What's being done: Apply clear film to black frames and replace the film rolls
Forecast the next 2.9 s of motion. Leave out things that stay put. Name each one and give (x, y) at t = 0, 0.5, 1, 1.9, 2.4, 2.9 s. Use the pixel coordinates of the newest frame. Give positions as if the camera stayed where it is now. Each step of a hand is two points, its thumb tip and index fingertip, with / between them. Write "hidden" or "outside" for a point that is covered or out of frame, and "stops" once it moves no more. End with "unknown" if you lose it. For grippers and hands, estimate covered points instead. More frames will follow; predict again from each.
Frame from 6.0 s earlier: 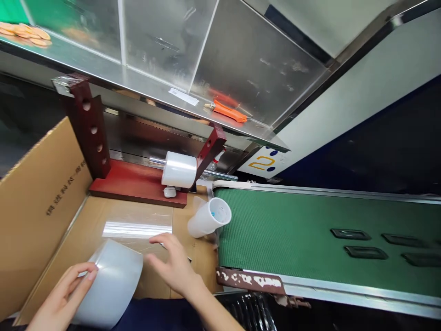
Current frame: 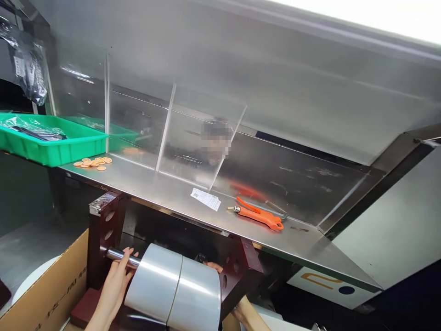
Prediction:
wide clear film roll: (154, 282) (151, 280) (141, 271) (123, 255) stops
narrow clear film roll: (196, 296) (192, 294) (190, 294) (186, 296) stops
steel spindle rod: (135, 263) (132, 261) (139, 265) (155, 273) stops
left hand: (127, 251)/(130, 252) (119, 246)/(123, 246) unknown

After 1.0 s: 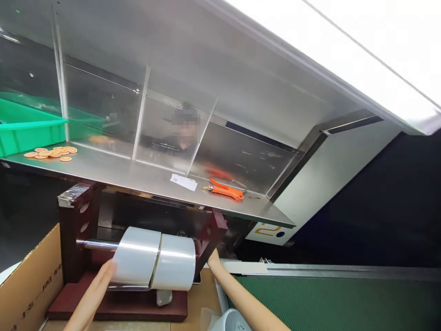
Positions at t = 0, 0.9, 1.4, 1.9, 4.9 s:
wide clear film roll: (127, 254) (105, 245) (104, 243) (103, 245) hidden
steel spindle rod: (125, 248) (143, 251) (143, 251) (143, 251) hidden

